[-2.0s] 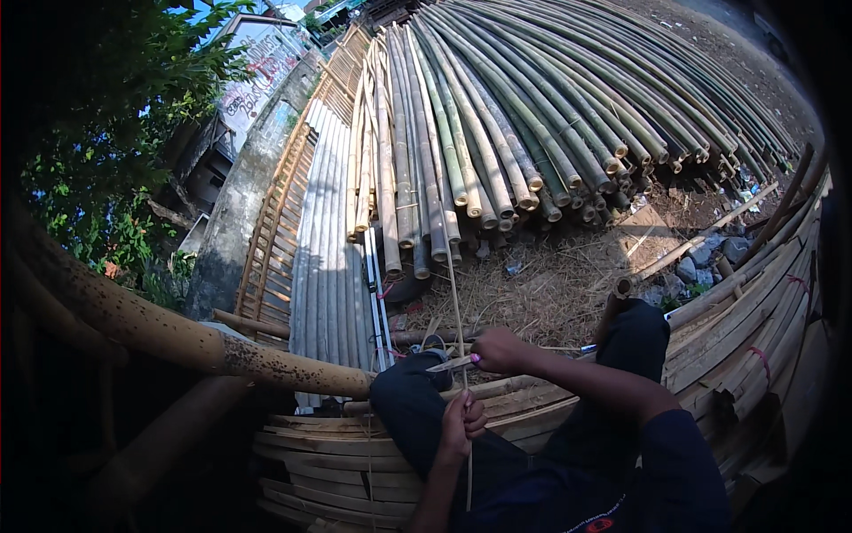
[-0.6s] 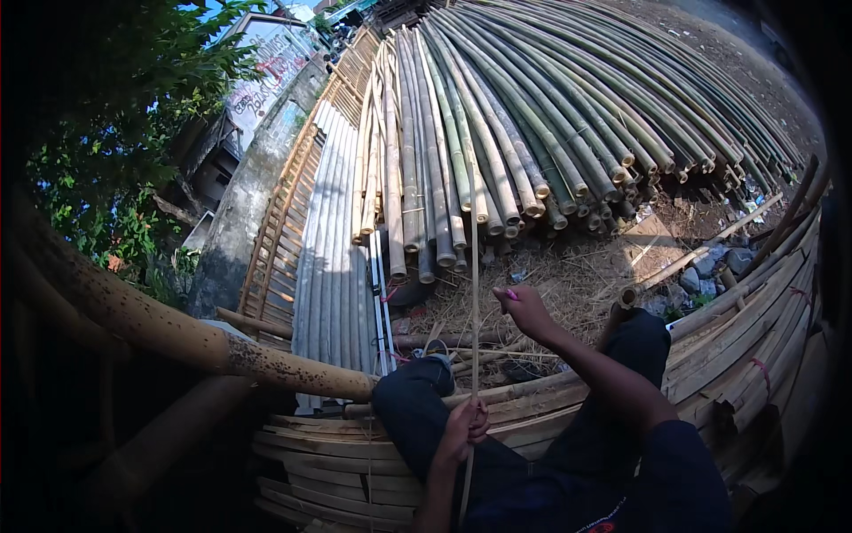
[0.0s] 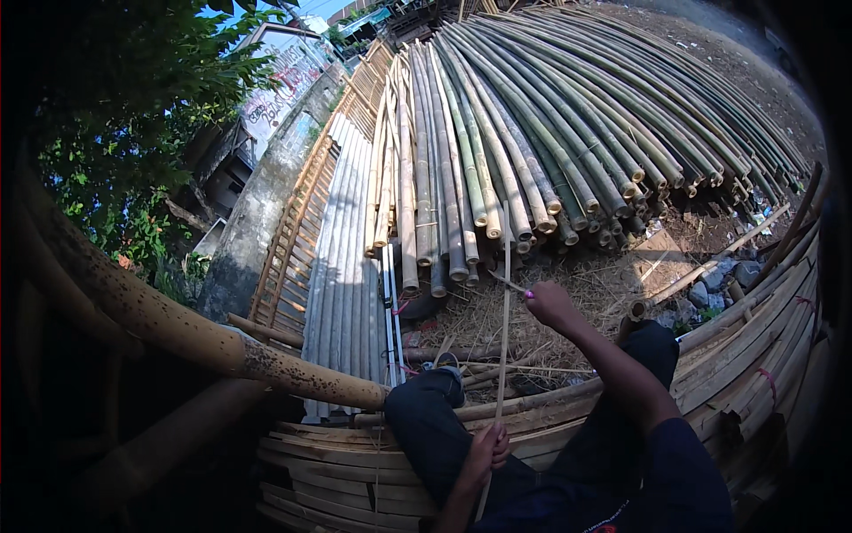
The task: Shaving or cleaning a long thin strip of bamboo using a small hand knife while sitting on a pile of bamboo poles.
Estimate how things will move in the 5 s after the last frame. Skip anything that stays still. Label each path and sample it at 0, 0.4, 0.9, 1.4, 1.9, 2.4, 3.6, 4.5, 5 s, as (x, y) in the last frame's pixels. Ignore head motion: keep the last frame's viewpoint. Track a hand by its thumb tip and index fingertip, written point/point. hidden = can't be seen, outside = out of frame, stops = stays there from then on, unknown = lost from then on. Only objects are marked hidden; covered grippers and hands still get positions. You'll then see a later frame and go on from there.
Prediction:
long thin bamboo strip: (503, 366) (487, 371) (482, 369) (485, 366) (494, 362) (511, 358) (515, 360) (503, 357) (492, 363)
small knife with pink handle: (520, 290) (487, 379) (480, 391) (491, 358) (513, 316) (527, 288) (536, 282) (506, 321) (493, 361)
left hand: (497, 419)/(500, 434) (486, 403)/(490, 415) (480, 400)/(485, 413) (483, 402)/(487, 415) (489, 407)/(494, 419) (504, 415)/(506, 428) (522, 424)/(512, 434) (502, 401)/(506, 413) (488, 385)/(492, 403)
right hand: (525, 295)/(533, 301) (495, 376)/(504, 370) (489, 388)/(500, 383) (497, 360)/(507, 357) (514, 315)/(525, 317) (530, 297)/(538, 301) (540, 285)/(546, 291) (496, 337)/(511, 339) (500, 358)/(507, 355)

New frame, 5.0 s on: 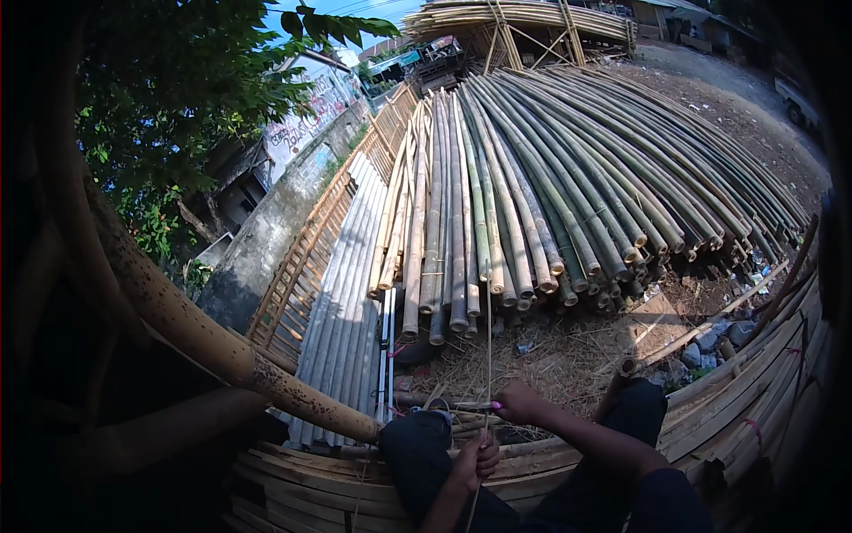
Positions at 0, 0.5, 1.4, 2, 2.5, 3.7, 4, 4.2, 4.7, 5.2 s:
small knife with pink handle: (487, 406) (484, 413) (493, 391) (482, 410) (513, 355) (506, 372) (503, 371) (500, 373) (524, 346) (515, 360)
left hand: (481, 427)/(484, 444) (480, 438)/(483, 454) (482, 446)/(486, 458) (477, 444)/(483, 450) (488, 453)/(494, 458) (493, 433)/(500, 439) (492, 436)/(495, 439) (490, 433)/(496, 439) (482, 429)/(488, 441) (480, 425)/(484, 442)
right hand: (495, 404)/(502, 402) (485, 415)/(495, 412) (499, 392)/(509, 390) (491, 410)/(500, 409) (518, 356)/(525, 359) (490, 386)/(498, 382) (491, 389)/(505, 391) (490, 386)/(500, 392) (509, 352)/(509, 364) (500, 365)/(505, 375)

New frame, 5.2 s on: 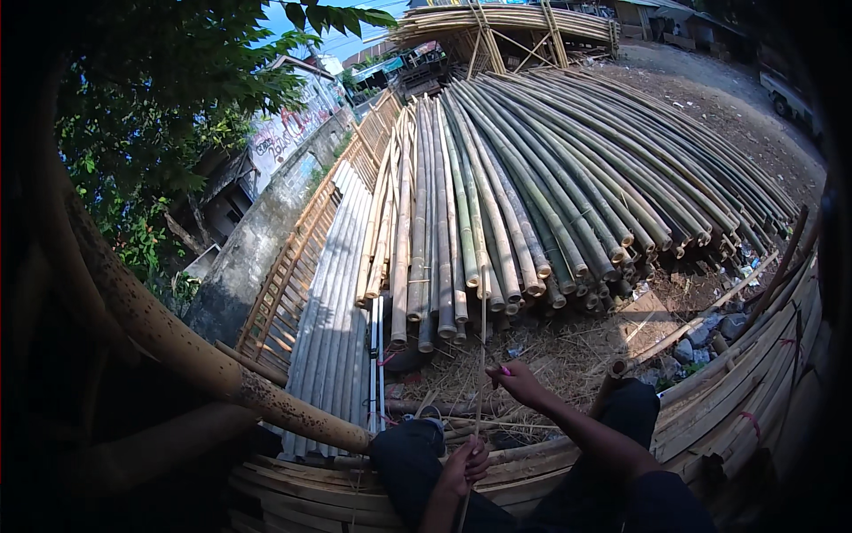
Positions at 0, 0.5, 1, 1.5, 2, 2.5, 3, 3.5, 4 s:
long thin bamboo strip: (479, 406) (498, 415) (477, 411) (475, 407) (473, 404) (479, 404) (485, 413) (493, 428) (471, 430)
small knife with pink handle: (502, 366) (515, 351) (490, 392) (499, 368) (479, 399) (474, 424) (497, 381) (512, 362) (476, 424)
left hand: (470, 433)/(475, 450) (491, 453)/(493, 472) (473, 444)/(478, 460) unknown
right hand: (487, 372)/(492, 383) (511, 353)/(519, 355) (492, 390)/(501, 391) (498, 372)/(506, 373) (490, 388)/(498, 390) (482, 421)/(493, 417) (502, 383)/(511, 381) (515, 363)/(523, 366) (485, 410)/(492, 409)

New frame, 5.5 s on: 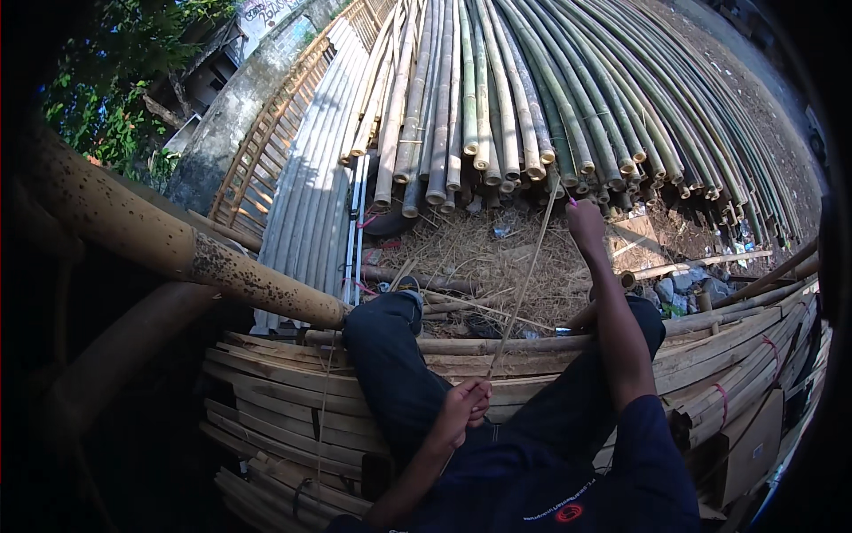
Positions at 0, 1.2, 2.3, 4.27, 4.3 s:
long thin bamboo strip: (509, 330) (475, 339) (481, 325) (487, 338) (488, 340)
small knife with pink handle: (570, 199) (483, 319) (491, 277) (546, 219) (541, 223)
left hand: (481, 374)/(482, 384) (462, 374)/(461, 399) (472, 366)/(470, 390) (465, 388)/(458, 415) (464, 386)/(459, 412)
right hand: (571, 197)/(576, 211) (488, 313)/(498, 309) (501, 274)/(508, 272) (536, 220)/(530, 232) (528, 222)/(518, 232)

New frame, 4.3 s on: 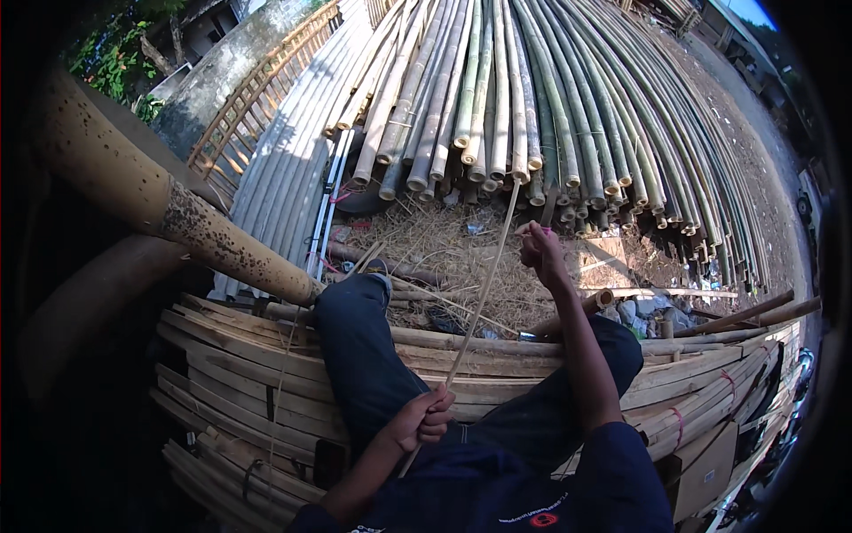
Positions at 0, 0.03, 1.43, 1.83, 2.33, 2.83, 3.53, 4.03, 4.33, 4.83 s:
long thin bamboo strip: (470, 333) (470, 335) (516, 284) (491, 279) (485, 276) (492, 277) (520, 310) (492, 285) (512, 303) (486, 285)
small knife with pink handle: (545, 224) (540, 227) (568, 210) (514, 248) (530, 229) (507, 255) (574, 220) (517, 255) (571, 213) (536, 224)
left hand: (441, 382)/(432, 409) (441, 379)/(432, 406) (514, 276)/(508, 300) (494, 262)/(495, 287) (495, 240)/(500, 252) (494, 258)/(499, 273) (523, 298)/(522, 316) (497, 262)/(499, 282) (516, 288)/(513, 307) (501, 254)/(498, 275)
right hand: (534, 223)/(525, 234) (527, 223)/(515, 232) (554, 210)/(558, 228) (513, 238)/(525, 245) (522, 223)/(534, 236) (508, 248)/(517, 253) (569, 217)/(574, 232) (515, 244)/(525, 249) (566, 212)/(571, 223) (530, 223)/(540, 232)

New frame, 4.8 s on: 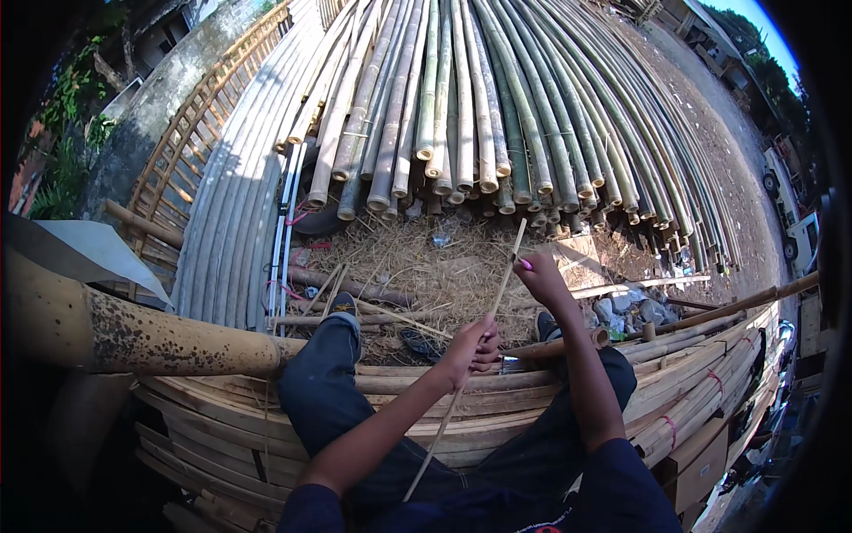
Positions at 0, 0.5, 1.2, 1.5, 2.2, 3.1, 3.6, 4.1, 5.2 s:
long thin bamboo strip: (477, 346) (473, 405) (390, 450) (393, 444) (378, 445) (405, 430) (430, 407) (419, 397) (405, 421)
small knife with pink handle: (522, 263) (594, 228) (615, 270) (708, 164) (700, 222) (564, 524) (561, 522) (582, 505) (679, 288)
left hand: (490, 311)/(488, 334) (487, 383)/(484, 401) (399, 403)/(421, 398) (403, 401)/(419, 401) (386, 413)/(402, 406) (422, 369)/(433, 375) (443, 374)/(454, 385) (433, 364)/(441, 375) (422, 379)/(428, 381)
right hand: (515, 262)/(527, 270) (582, 226)/(592, 244) (596, 275)/(617, 283) (694, 160)/(716, 180) (708, 239)/(707, 229) (555, 526)/(559, 526) (543, 529)/(544, 528) (581, 509)/(579, 512) (648, 292)/(643, 285)

